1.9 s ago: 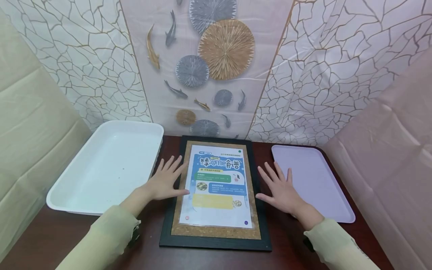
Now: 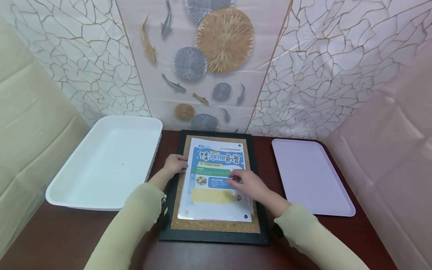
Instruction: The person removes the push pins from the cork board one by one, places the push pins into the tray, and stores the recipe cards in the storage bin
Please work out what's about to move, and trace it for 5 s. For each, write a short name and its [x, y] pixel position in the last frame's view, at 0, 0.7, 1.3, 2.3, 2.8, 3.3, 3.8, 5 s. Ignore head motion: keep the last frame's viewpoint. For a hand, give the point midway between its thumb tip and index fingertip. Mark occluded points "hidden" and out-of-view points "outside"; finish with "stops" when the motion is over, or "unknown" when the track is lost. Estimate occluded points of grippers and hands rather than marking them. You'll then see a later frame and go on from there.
pink push pin: [186, 212] hidden hidden [195, 212] [232, 181] [273, 162] [295, 167] hidden
right hand: [230, 180] [190, 207] [191, 210] [200, 208] [237, 180] [276, 162] [297, 166] [299, 164]

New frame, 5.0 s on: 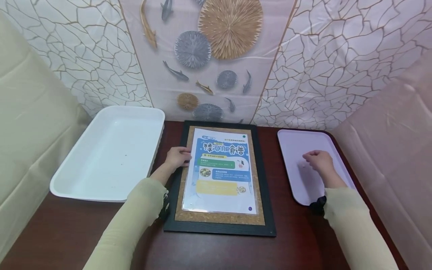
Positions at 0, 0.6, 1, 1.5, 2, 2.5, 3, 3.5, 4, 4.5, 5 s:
purple push pin: [250, 208] [250, 208] hidden hidden hidden hidden [255, 209] [292, 180] [297, 179] [303, 179] [308, 178]
right hand: [306, 157] [252, 193] [253, 208] [253, 209] [253, 210] [254, 211] [259, 204] [296, 179] [311, 175] [310, 176] [305, 157]

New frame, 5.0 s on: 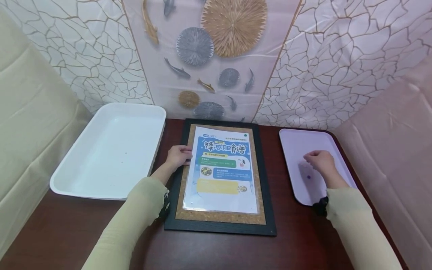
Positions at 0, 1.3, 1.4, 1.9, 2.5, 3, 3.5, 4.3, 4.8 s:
laminated recipe card: [221, 167] [221, 167] [221, 167] [221, 167] [221, 167] [216, 164] [196, 141] [110, 118] [92, 134]
green push pin: [245, 135] hidden hidden hidden hidden [267, 145] [284, 153] [295, 166] [300, 172]
left hand: [197, 151] [196, 151] [196, 151] [197, 151] [197, 152] [196, 142] [174, 116] [73, 95] [61, 104]
right hand: [307, 157] [250, 138] [250, 138] [246, 140] [256, 140] [270, 145] [286, 153] [297, 166] [302, 172]

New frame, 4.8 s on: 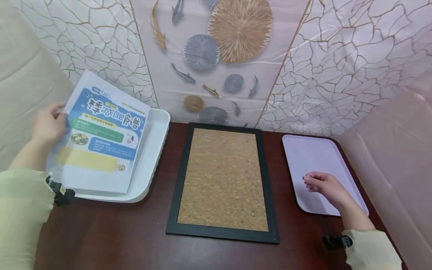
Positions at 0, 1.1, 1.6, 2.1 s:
laminated recipe card: [99, 135] [117, 152] [111, 152] [111, 152]
green push pin: [304, 178] [322, 181] [321, 186] hidden
left hand: [69, 105] [106, 133] [148, 123] unknown
right hand: [305, 178] [323, 182] [324, 188] unknown

